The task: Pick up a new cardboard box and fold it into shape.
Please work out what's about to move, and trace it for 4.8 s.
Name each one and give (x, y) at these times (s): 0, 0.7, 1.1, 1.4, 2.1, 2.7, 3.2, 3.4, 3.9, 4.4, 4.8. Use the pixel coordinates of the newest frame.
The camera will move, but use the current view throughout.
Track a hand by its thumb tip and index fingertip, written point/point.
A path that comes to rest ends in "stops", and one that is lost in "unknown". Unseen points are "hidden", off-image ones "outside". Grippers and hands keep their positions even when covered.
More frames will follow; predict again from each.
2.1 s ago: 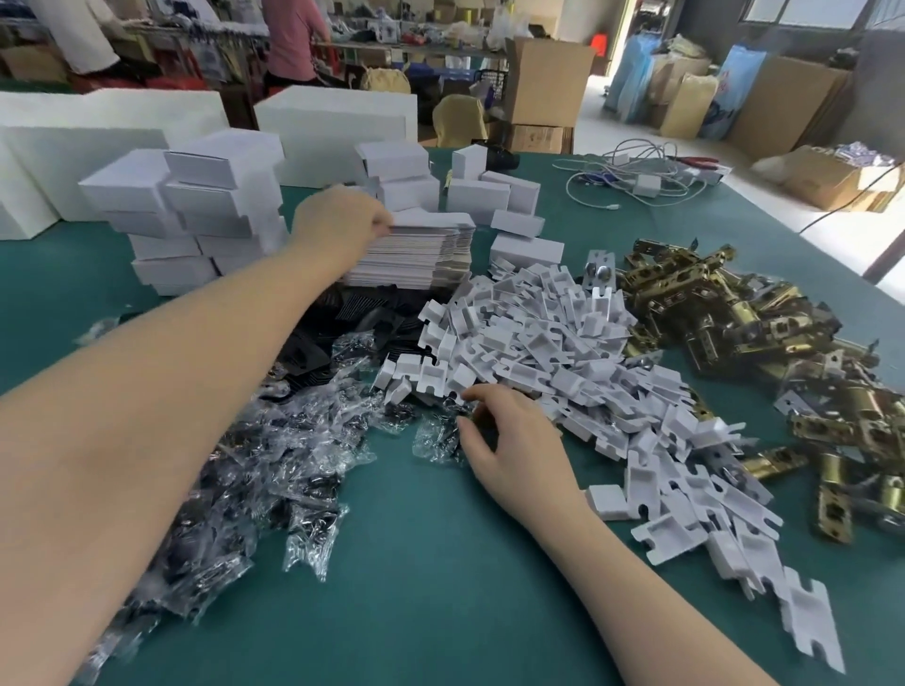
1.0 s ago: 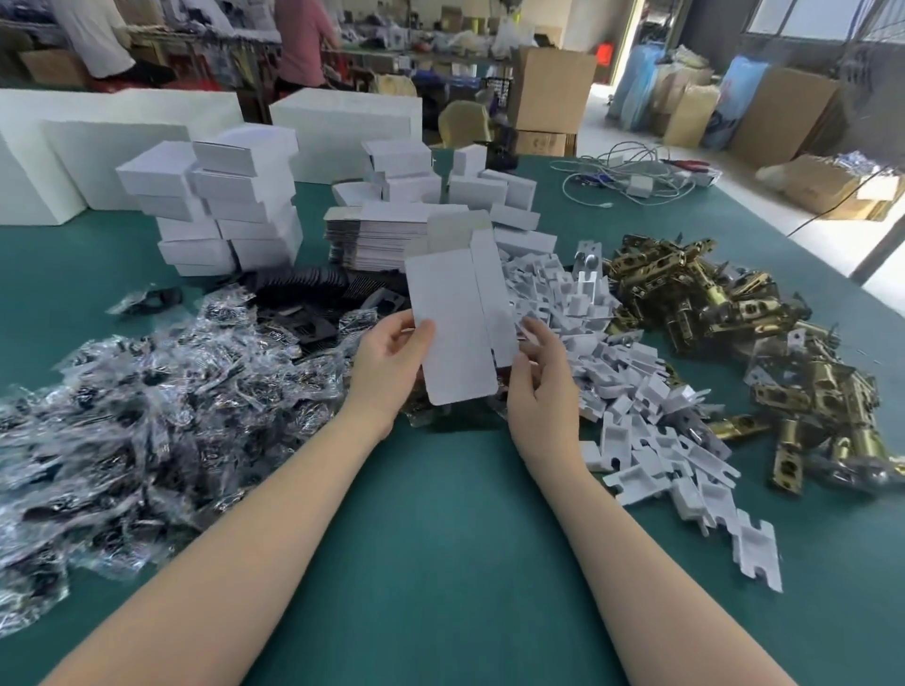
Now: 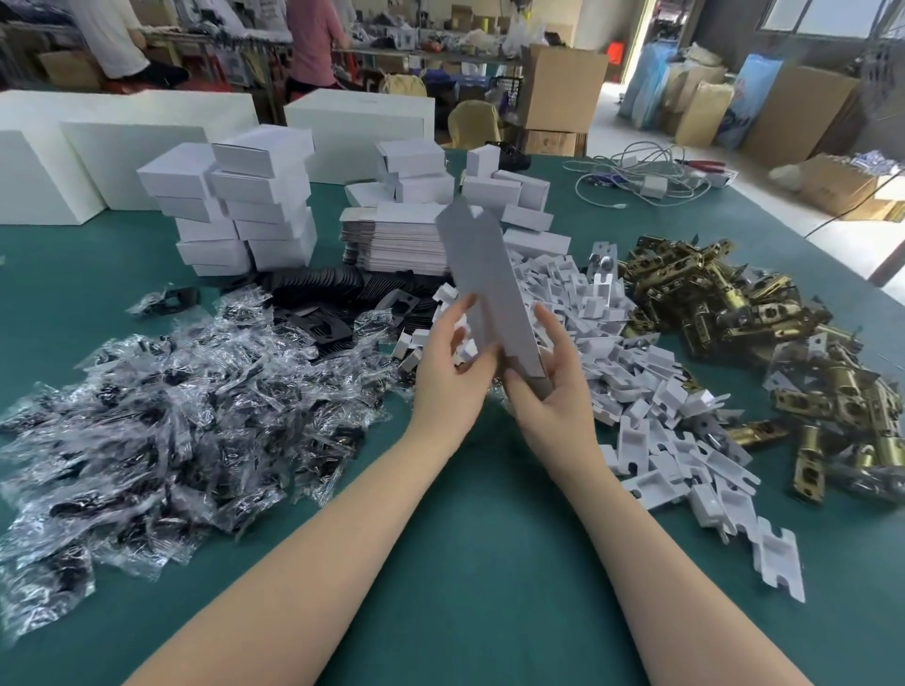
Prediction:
small white cardboard box: (491, 293) (507, 280) (499, 294) (502, 302) (499, 293) (489, 311) (500, 310) (516, 316) (480, 321) (518, 344) (505, 348)
left hand: (498, 343)/(483, 293) (490, 358)/(466, 301) (488, 364)/(463, 305) (489, 369)/(471, 307) (481, 342)/(460, 300) (472, 370)/(469, 313) (469, 379)/(463, 289) (493, 377)/(481, 300) (455, 331)/(437, 301) (493, 362)/(495, 333) (469, 335)/(474, 343)
right hand: (507, 368)/(537, 306) (514, 356)/(557, 311) (507, 364)/(535, 310) (511, 363)/(537, 321) (501, 353)/(538, 313) (519, 361)/(535, 310) (535, 357)/(538, 318) (552, 360)/(556, 320) (502, 377)/(499, 333) (545, 343)/(526, 354) (532, 344)/(539, 390)

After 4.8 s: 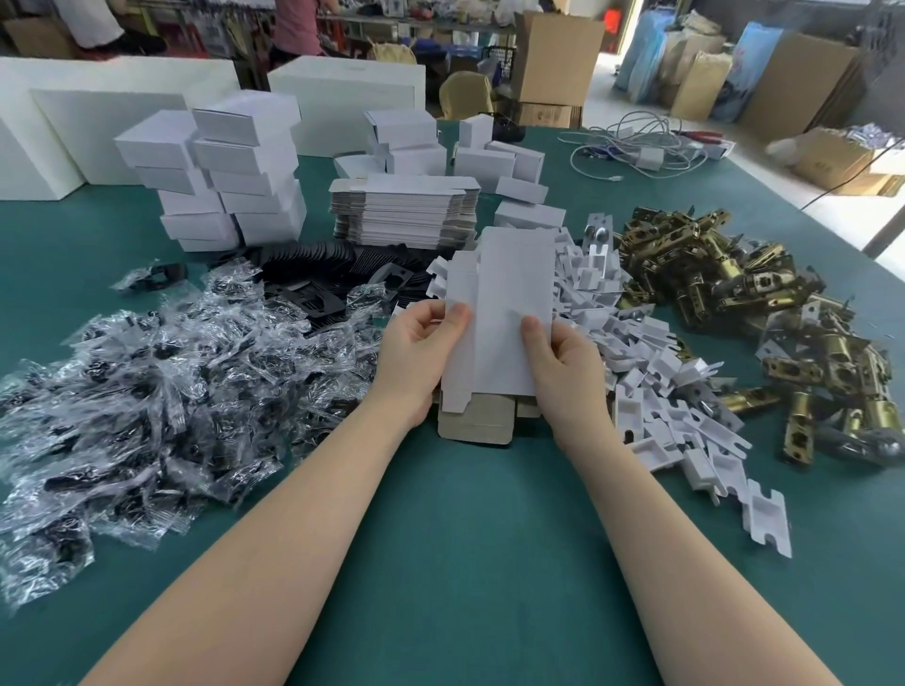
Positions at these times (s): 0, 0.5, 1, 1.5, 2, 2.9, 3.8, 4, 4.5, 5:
small white cardboard box: (499, 320) (487, 307) (482, 283) (482, 300) (491, 305) (505, 314) (492, 304) (496, 302) stops
left hand: (462, 307)/(468, 315) (465, 300)/(465, 297) (443, 296)/(420, 267) (517, 345)/(474, 291) (464, 316)/(472, 288) (491, 340)/(493, 321) (472, 324)/(478, 305) (475, 296)/(491, 308) (491, 323)/(499, 307) (490, 322)/(496, 320)
right hand: (526, 315)/(533, 361) (527, 314)/(526, 350) (517, 318)/(530, 300) (532, 336)/(541, 291) (532, 314)/(517, 290) (522, 330)/(532, 313) (506, 348)/(504, 343) (515, 338)/(510, 337) (539, 310)/(538, 297) (540, 310)/(531, 334)

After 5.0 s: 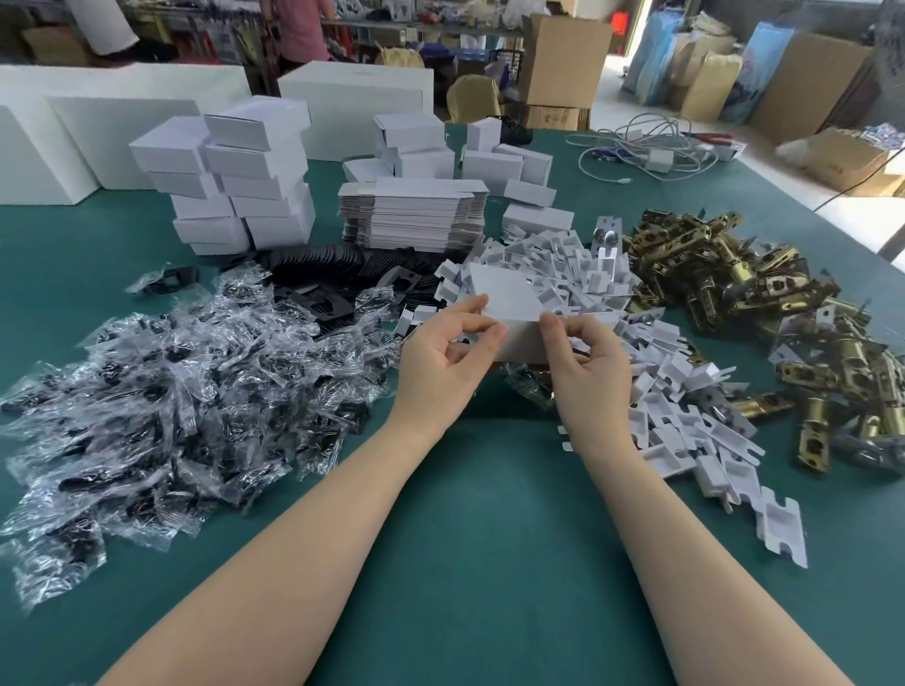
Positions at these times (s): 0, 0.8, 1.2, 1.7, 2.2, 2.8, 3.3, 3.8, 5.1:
small white cardboard box: (509, 310) (511, 300) (505, 293) (506, 287) (511, 289) (502, 298) (499, 288) (500, 298) (522, 363)
left hand: (499, 325)/(505, 323) (494, 335)/(503, 310) (494, 342)/(500, 304) (484, 338)/(490, 297) (487, 334)/(491, 302) (478, 318)/(487, 304) (486, 329)/(481, 298) (488, 320)/(490, 308) (533, 349)/(509, 306)
right hand: (549, 313)/(540, 337) (537, 326)/(546, 300) (532, 333)/(546, 288) (527, 334)/(544, 289) (534, 326)/(552, 292) (523, 328)/(527, 299) (513, 340)/(507, 324) (515, 329)/(525, 306) (726, 323)/(731, 307)

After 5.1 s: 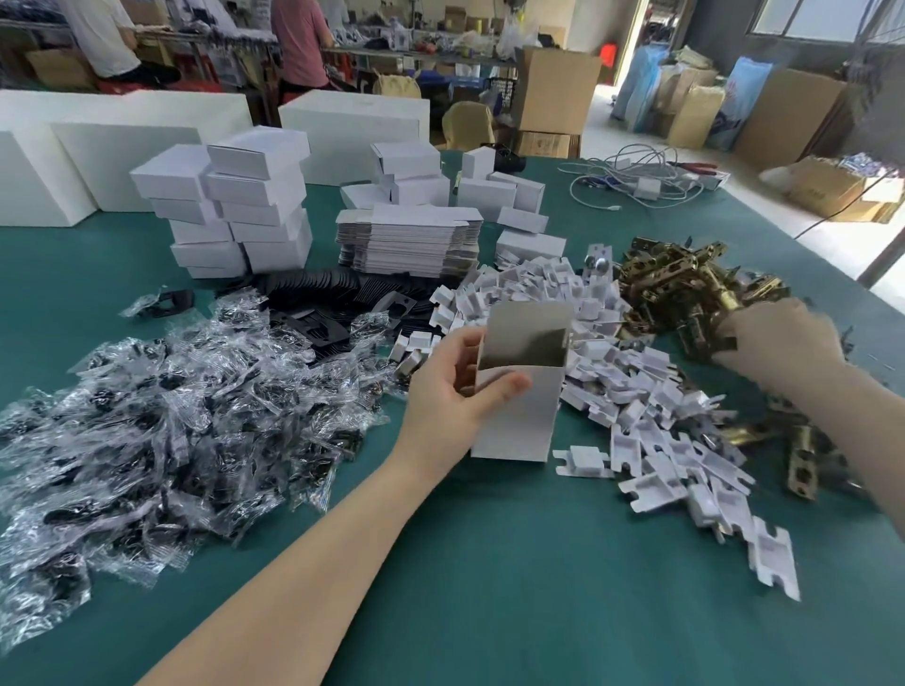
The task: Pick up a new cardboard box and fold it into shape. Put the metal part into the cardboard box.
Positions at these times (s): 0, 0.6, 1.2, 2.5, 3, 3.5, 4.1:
small white cardboard box: (518, 392) (513, 379) (504, 370) stops
brass metal latch: hidden (706, 325) (737, 283) hidden hidden hidden hidden
white plastic part: hidden hidden hidden hidden (616, 382) (536, 328) hidden
left hand: (529, 378)/(504, 335) (524, 362)/(498, 322) (516, 355)/(490, 312) (516, 370)/(492, 325) (506, 366)/(490, 325) (513, 371)/(492, 329) (397, 253)/(401, 245)
right hand: (716, 350)/(720, 334) (714, 338)/(689, 335) (746, 270)/(733, 263) (584, 259)/(595, 262) (605, 362)/(609, 364) (556, 314)/(540, 312) (523, 369)/(520, 323)

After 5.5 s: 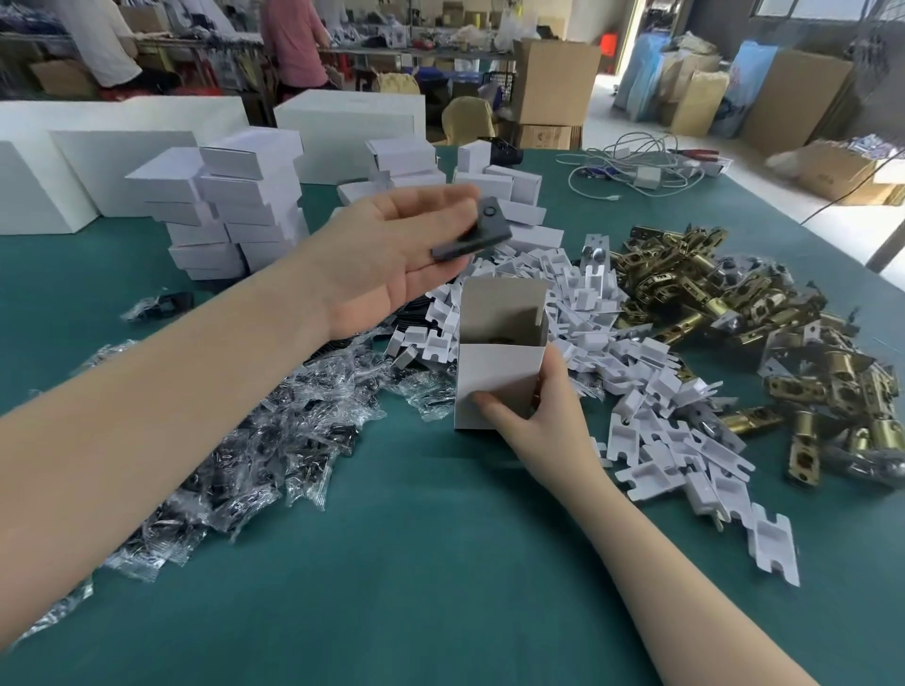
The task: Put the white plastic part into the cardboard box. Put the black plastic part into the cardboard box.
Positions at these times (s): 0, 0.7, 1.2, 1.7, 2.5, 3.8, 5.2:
black plastic plate: (475, 233) (507, 309) (498, 323) (497, 333) hidden hidden hidden
small clear accessory bag: hidden hidden hidden hidden (349, 363) (519, 332) hidden
left hand: (471, 223)/(478, 197) (503, 299)/(519, 284) (505, 320)/(496, 324) (509, 322)/(503, 336) (355, 365)/(350, 342) (518, 307)/(525, 311) (501, 344)/(489, 356)
right hand: (479, 396)/(505, 351) (478, 391)/(507, 346) (479, 400)/(509, 356) (478, 401)/(506, 355) (477, 400)/(504, 347) (477, 401)/(506, 346) (511, 358)/(509, 337)

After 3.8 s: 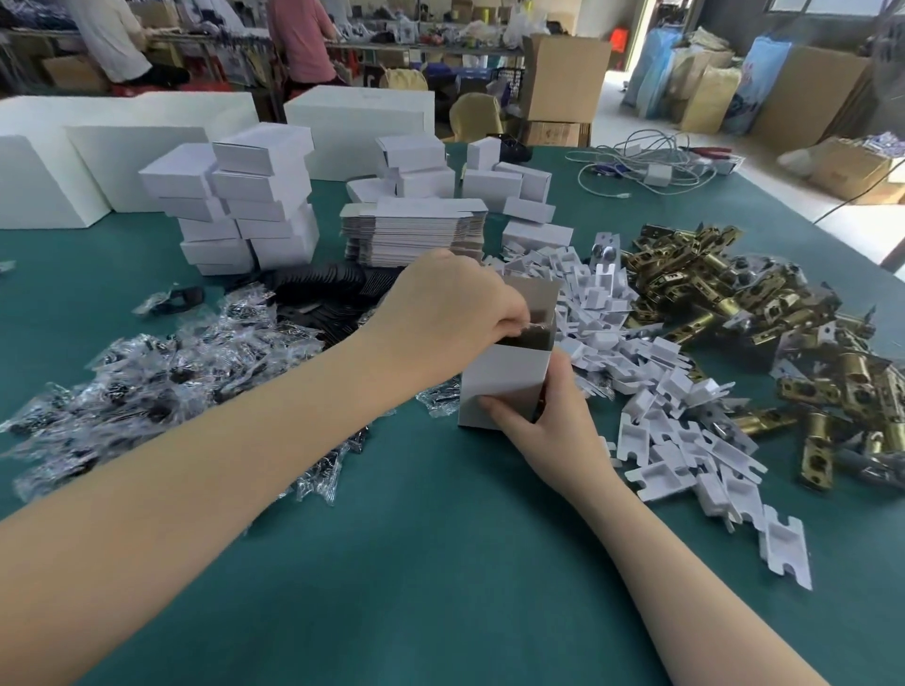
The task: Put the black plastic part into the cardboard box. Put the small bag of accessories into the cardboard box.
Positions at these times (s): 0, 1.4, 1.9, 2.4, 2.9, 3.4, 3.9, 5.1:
small white cardboard box: (506, 366) (511, 369) (505, 371) (505, 378) (502, 384) (503, 382) (501, 386) (160, 142)
left hand: (530, 306)/(536, 309) (512, 343)/(499, 354) (484, 347)/(478, 309) (482, 337)/(494, 317) (496, 356)/(504, 333) (496, 338)/(504, 323) (508, 364)/(503, 344) (152, 132)/(130, 124)
right hand: (486, 399)/(516, 345) (521, 357)/(520, 335) (540, 331)/(564, 281) (543, 336)/(542, 324) (524, 362)/(522, 340) (528, 343)/(528, 334) (523, 369)/(522, 348) (515, 399)/(505, 361)

